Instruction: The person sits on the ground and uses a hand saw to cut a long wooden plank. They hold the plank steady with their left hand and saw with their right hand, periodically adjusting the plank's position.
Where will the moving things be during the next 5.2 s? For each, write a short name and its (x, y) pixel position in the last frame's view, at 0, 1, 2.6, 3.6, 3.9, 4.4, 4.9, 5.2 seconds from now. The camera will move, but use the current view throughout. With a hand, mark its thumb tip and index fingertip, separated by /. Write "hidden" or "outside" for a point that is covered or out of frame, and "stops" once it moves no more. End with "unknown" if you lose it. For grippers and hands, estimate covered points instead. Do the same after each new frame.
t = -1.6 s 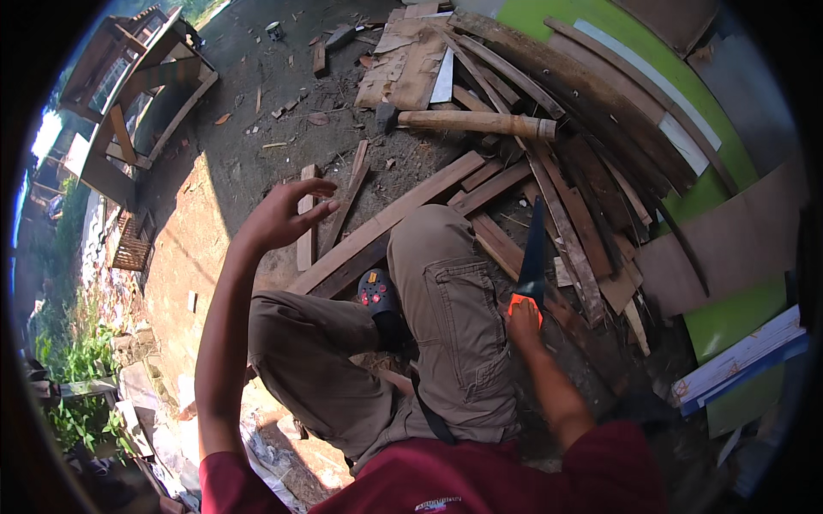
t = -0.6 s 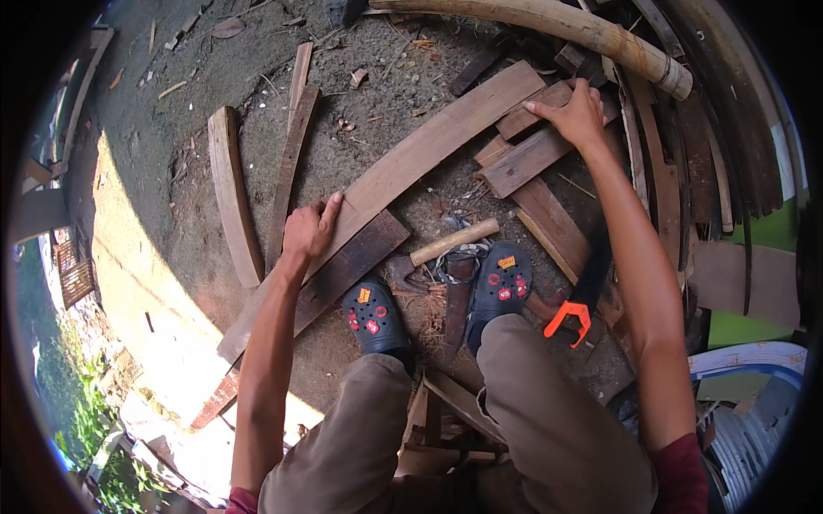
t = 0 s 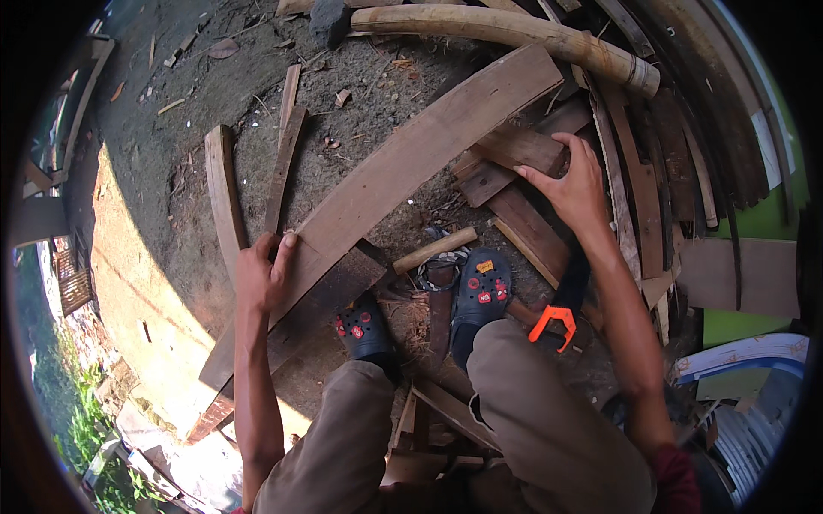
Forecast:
hand saw with orange handle: (567, 296) (567, 296) hidden (398, 506) (397, 452) (404, 445) (404, 446) (393, 433)
long light-brown wooden plank: (360, 199) (392, 238) (370, 257) stops
short brown wooden block: (521, 149) (504, 199) stops
left hand: (293, 234)/(280, 251) (354, 246)/(339, 255) outside/(122, 376) (339, 267)/(313, 259) (328, 246)/(330, 250) (334, 253)/(338, 257) stops
right hand: (525, 171)/(556, 137) (513, 229)/(537, 215) outside (453, 469)/(466, 448) (457, 457)/(471, 453) (463, 470)/(480, 468) (466, 470)/(478, 466) (458, 454)/(470, 451)

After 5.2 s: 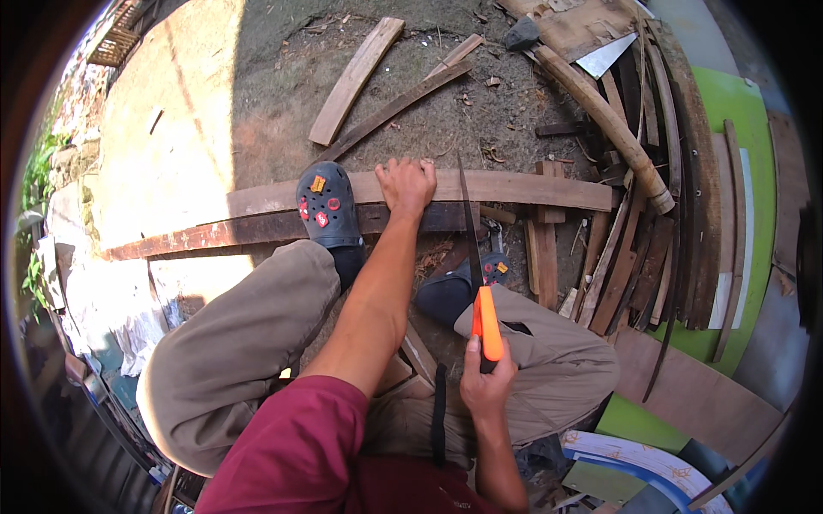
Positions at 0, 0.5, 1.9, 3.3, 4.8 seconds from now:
hand saw with orange handle: (477, 272) (469, 219) (474, 307) (470, 197) (482, 293)
left hand: (425, 162)/(415, 169) (423, 163)/(414, 169) (425, 163)/(414, 169) (429, 170)/(413, 180) (435, 227)/(411, 189)
right hand: (471, 339)/(478, 343) (465, 275)/(469, 276) (472, 364)/(470, 361) (456, 240)/(461, 248) (479, 346)/(485, 346)

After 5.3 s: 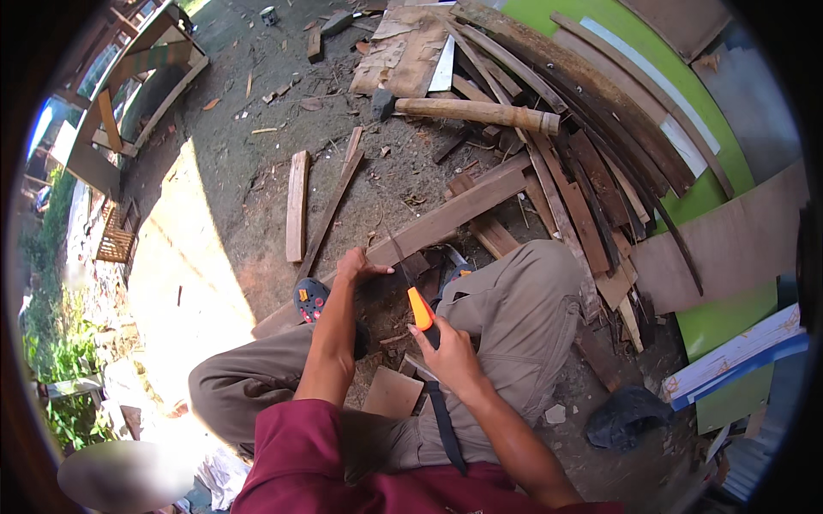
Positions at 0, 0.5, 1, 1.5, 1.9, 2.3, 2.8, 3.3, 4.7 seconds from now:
hand saw with orange handle: (410, 283) (396, 281) (399, 269) (398, 259) (396, 263) (395, 234) (399, 239) (398, 257) (426, 288)
long light-brown wooden plank: (392, 249) (379, 237) (371, 236) (368, 227) (368, 228) (367, 233) (369, 238) (368, 228) (390, 250)
left hand: (391, 273)/(362, 260) (374, 264)/(348, 246) (374, 258)/(350, 242) (366, 247)/(342, 233) (366, 246)/(342, 232) (373, 249)/(346, 232) (378, 248)/(352, 232) (367, 242)/(342, 228) (382, 258)/(359, 259)
right hand: (414, 329)/(428, 320) (403, 330)/(415, 311) (401, 315)/(416, 318) (403, 292)/(414, 294) (400, 298)/(411, 300) (400, 266)/(409, 272) (406, 274)/(414, 277) (401, 291)/(407, 285) (432, 324)/(442, 329)

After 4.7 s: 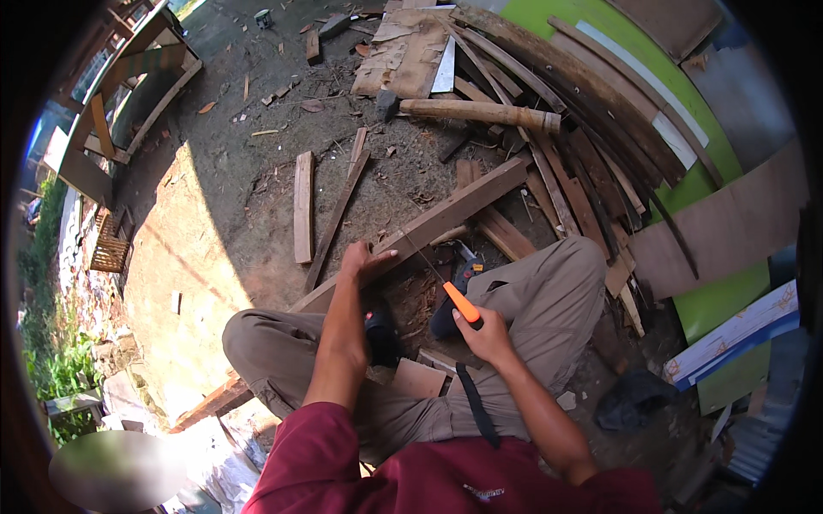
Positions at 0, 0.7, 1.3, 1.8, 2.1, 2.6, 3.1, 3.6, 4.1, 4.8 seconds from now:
hand saw with orange handle: (442, 280) (434, 280) (443, 302) (430, 303) (427, 297) (428, 298) (432, 296) (438, 289) (432, 260) (426, 253)
long light-brown wooden plank: (399, 247) (397, 238) (385, 242) (397, 236) (398, 223) (403, 219) (396, 232) (382, 240) (380, 249) (377, 247)
short brown wooden block: (467, 175) (467, 175) (467, 175) (421, 176) (428, 177) (487, 191) stops
left hand: (394, 254)/(369, 256) (386, 249)/(363, 256) (384, 253)/(362, 257) (379, 262)/(358, 257) (372, 253)/(351, 249) (371, 249)/(353, 248) (384, 250)/(362, 253) (392, 259)/(364, 242) (402, 259)/(377, 237) (398, 258)/(379, 239)
right hand: (456, 312)/(464, 317) (448, 318)/(461, 322) (476, 244)/(487, 250) (404, 210)/(412, 186) (410, 209)/(420, 187) (481, 214)/(495, 183) (483, 216)/(515, 200) (442, 319)/(456, 307) (439, 285)/(446, 268) (430, 274)/(436, 260)

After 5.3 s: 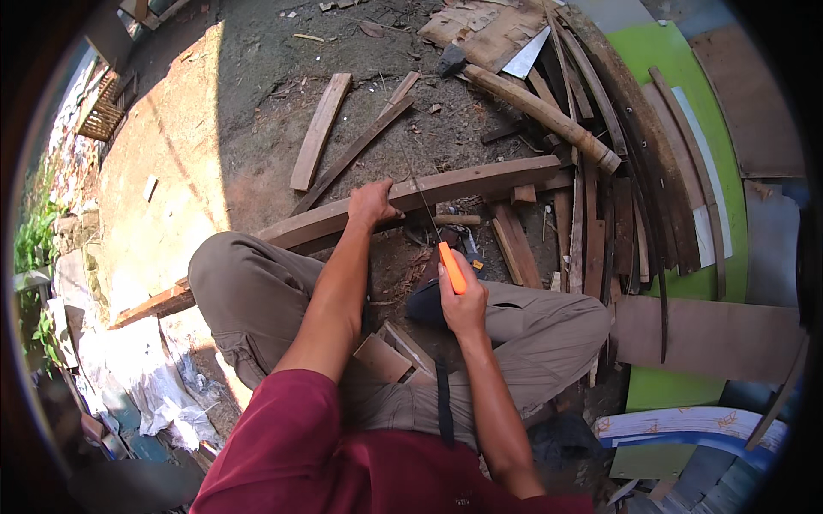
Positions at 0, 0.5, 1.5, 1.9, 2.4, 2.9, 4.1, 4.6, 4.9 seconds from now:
hand saw with orange handle: (437, 236) (439, 244) (437, 234) (458, 264) (450, 262) (447, 259) (468, 308) (457, 272) (461, 306)
left hand: (405, 210)/(390, 181) (408, 217)/(388, 194) (391, 206)/(374, 198) stops
right hand: (443, 267)/(453, 250) (441, 279)/(448, 286) (432, 263)/(446, 263) (455, 279)/(465, 286) (441, 275)/(445, 283) (449, 298)/(450, 301) (459, 330)/(458, 327) (454, 293)/(456, 292) (458, 331)/(456, 328)

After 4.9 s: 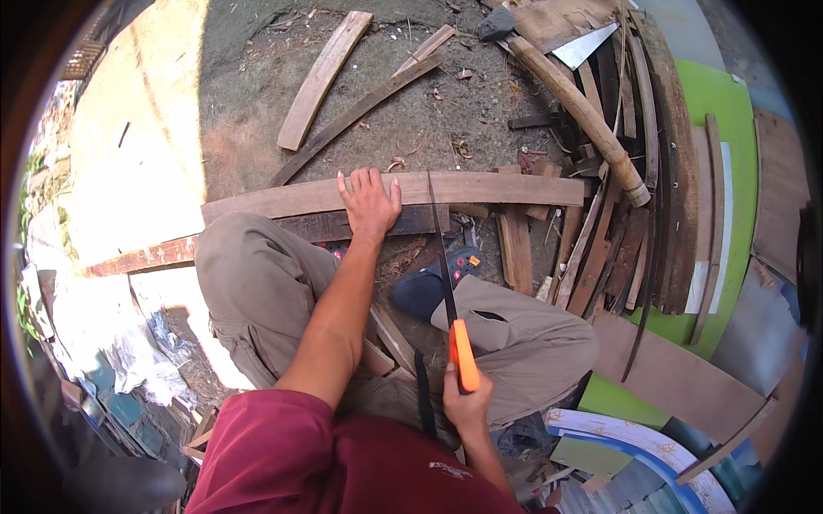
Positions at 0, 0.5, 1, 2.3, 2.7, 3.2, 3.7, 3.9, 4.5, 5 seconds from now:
hand saw with orange handle: (450, 302) (445, 220) (505, 289) (476, 292) (478, 289) (481, 290) (457, 299) (459, 307) (450, 259) (458, 270)
long light-brown wooden plank: (396, 189) (396, 189) (408, 184) (412, 174) (414, 191) (412, 192) (391, 198) (398, 198) (399, 201) (397, 208)
left hand: (395, 181)/(376, 174) (398, 176)/(380, 168) (416, 180)/(385, 161) (382, 185)/(375, 152) (379, 193)/(376, 174) (383, 199)/(377, 168) (399, 204)/(390, 178) (399, 209)/(389, 185) (399, 216)/(388, 195) (398, 221)/(394, 201)
right hand: (452, 356)/(450, 351) (445, 273)/(444, 279) (480, 340)/(474, 349) (459, 335)/(459, 335) (459, 335)/(459, 335) (460, 335)/(461, 335) (449, 354)/(449, 355) (452, 365)/(452, 367) (446, 312)/(448, 318) (458, 336)/(460, 342)

